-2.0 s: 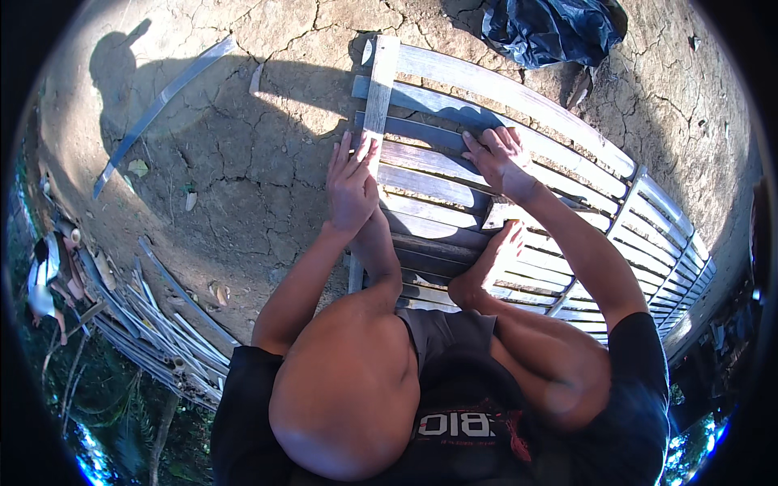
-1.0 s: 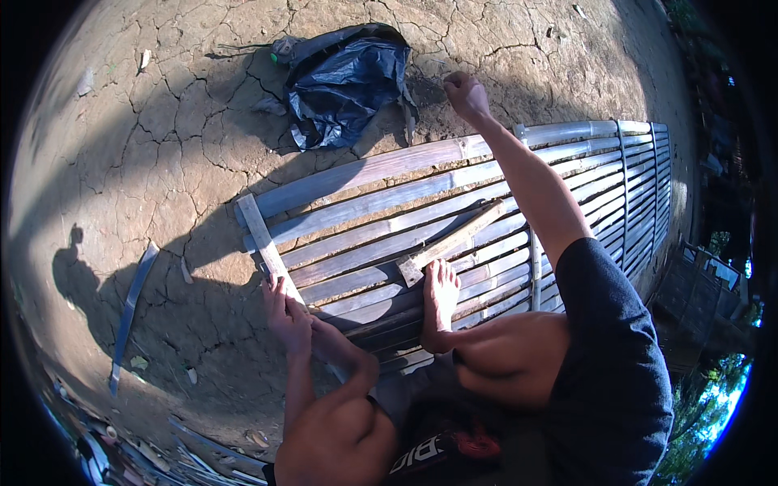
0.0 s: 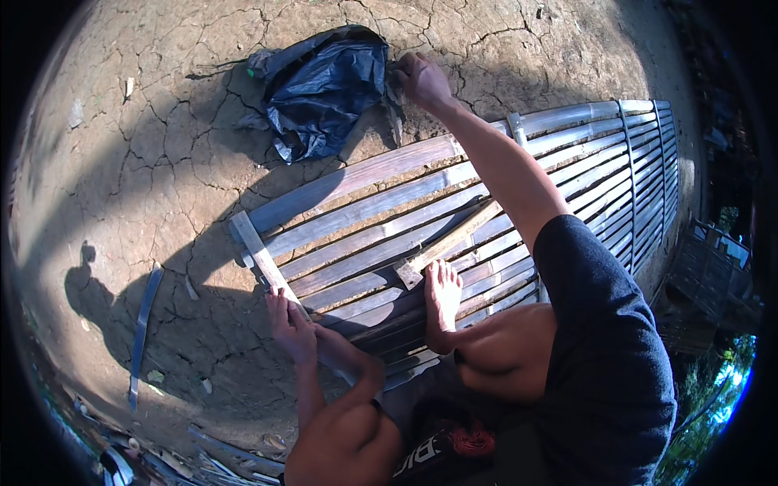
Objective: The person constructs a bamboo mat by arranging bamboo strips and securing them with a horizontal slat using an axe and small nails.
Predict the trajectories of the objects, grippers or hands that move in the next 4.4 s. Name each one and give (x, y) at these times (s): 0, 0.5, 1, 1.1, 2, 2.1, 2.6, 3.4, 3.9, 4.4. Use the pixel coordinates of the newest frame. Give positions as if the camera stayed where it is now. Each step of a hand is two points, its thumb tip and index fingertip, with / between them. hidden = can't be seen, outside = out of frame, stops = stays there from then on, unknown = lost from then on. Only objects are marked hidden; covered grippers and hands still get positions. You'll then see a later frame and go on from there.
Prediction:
small axe with wooden handle: (440, 247) (440, 247) (440, 247) (440, 247) (440, 247) (440, 247) (440, 247) (423, 249) (311, 248) (309, 247)
small metal nail: hidden hidden hidden hidden (392, 102) (370, 215) (310, 285) (274, 271) stops
left hand: (290, 306)/(284, 291) (294, 299)/(288, 284) (293, 306)/(288, 293) (290, 308)/(287, 295) (297, 302)/(290, 290) (327, 291)/(318, 277) (313, 286)/(310, 282) (271, 269)/(268, 268) stops
right hand: (396, 70)/(402, 66) (403, 61)/(414, 60) (405, 60)/(413, 59) (417, 56)/(420, 52) (389, 109)/(397, 108) (365, 215)/(373, 209) (398, 240)/(395, 224) (440, 258)/(436, 244) (330, 266)/(332, 250) (324, 267)/(323, 248)

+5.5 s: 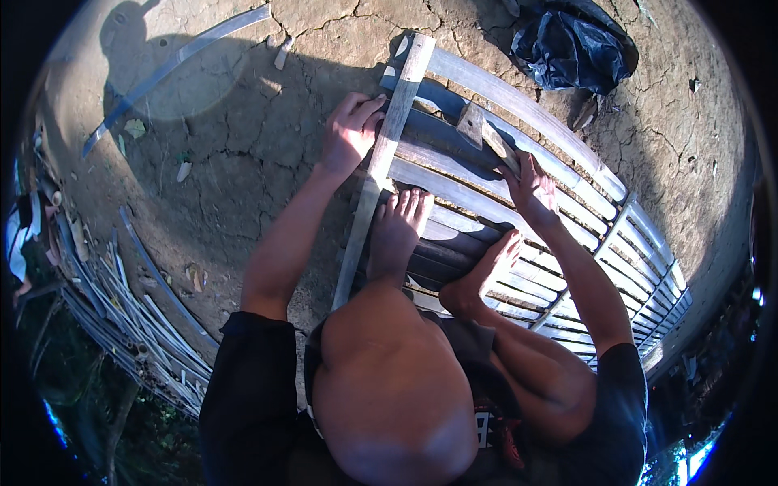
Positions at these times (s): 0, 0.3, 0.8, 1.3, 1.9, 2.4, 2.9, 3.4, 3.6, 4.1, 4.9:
small axe with wooden handle: (496, 142) (491, 141) (491, 142) (494, 144) (495, 144) (496, 149) (511, 154) (523, 75) (469, 93) (455, 91) (485, 92)
left hand: (377, 115)/(382, 99) (381, 125)/(363, 91) (387, 140)/(317, 109) (379, 136)/(356, 103) (394, 131)/(379, 113) (406, 140)/(388, 114) (406, 147)/(388, 121) (404, 146)/(389, 121) (400, 141)/(387, 117) (392, 133)/(386, 113) (387, 133)/(378, 124)
right hand: (504, 171)/(516, 155) (504, 169)/(513, 153) (503, 172)/(515, 155) (505, 172)/(514, 156) (505, 173)/(517, 158) (511, 177)/(518, 161) (510, 180)/(530, 162) (532, 92)/(540, 76) (487, 105)/(489, 95) (481, 111)/(474, 101) (499, 110)/(497, 105)

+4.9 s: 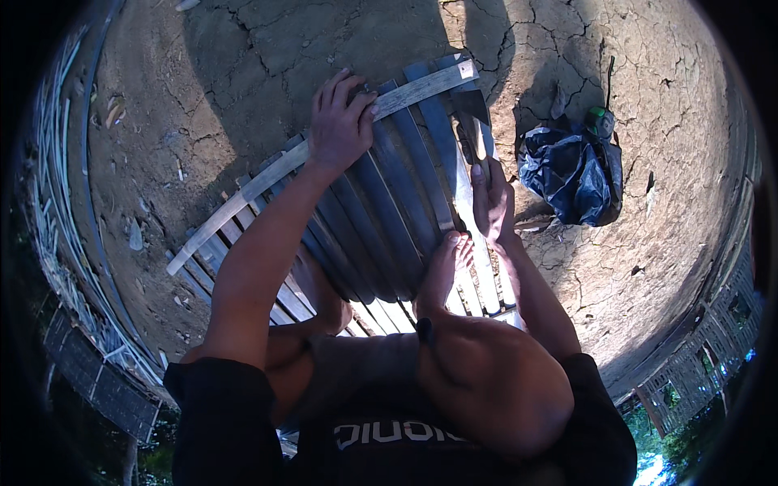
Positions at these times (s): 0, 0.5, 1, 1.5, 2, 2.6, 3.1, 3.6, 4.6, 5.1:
small axe with wooden handle: (478, 143) (498, 163) (460, 124) (474, 127) (450, 125) (464, 124) (435, 125) (453, 104) (442, 130) (419, 138)
left hand: (372, 108)/(373, 95) (385, 102)/(377, 88) (379, 116)/(381, 93) (386, 112)/(385, 86) (383, 113)/(387, 88) (382, 115)/(389, 90) (385, 112)/(388, 90) (374, 99)/(365, 72) (360, 93)/(346, 61) (356, 97)/(345, 61)
right hand: (478, 166)/(477, 160) (491, 195)/(486, 190) (461, 157)/(463, 152) (472, 162)/(470, 157) (452, 160)/(455, 154) (443, 160)/(446, 153) (435, 161)/(445, 147) (467, 136)/(474, 129) (464, 158)/(470, 138) (450, 168)/(454, 132)

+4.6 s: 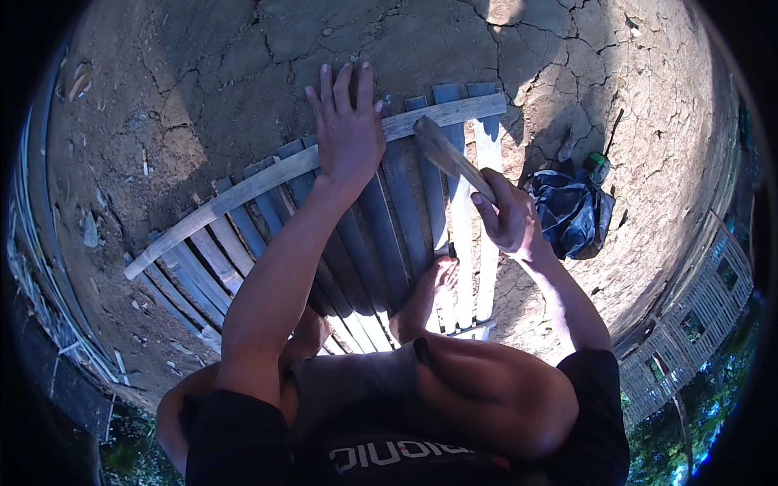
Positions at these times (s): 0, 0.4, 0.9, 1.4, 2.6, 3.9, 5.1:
small axe with wooden handle: (455, 162) (429, 164) (431, 167) (485, 191) (485, 143) (451, 150) (498, 253)
left hand: (371, 104)/(365, 65) (364, 106)/(363, 65) (360, 107)/(355, 64) (359, 112)/(366, 60) (363, 114)/(371, 59) (361, 110)/(367, 56) (355, 101)/(361, 87)
right hand: (475, 196)/(481, 174) (456, 201)/(466, 165) (459, 204)/(467, 168) (470, 205)/(475, 183) (478, 186)/(479, 167) (456, 182)/(462, 183) (409, 239)/(427, 229)

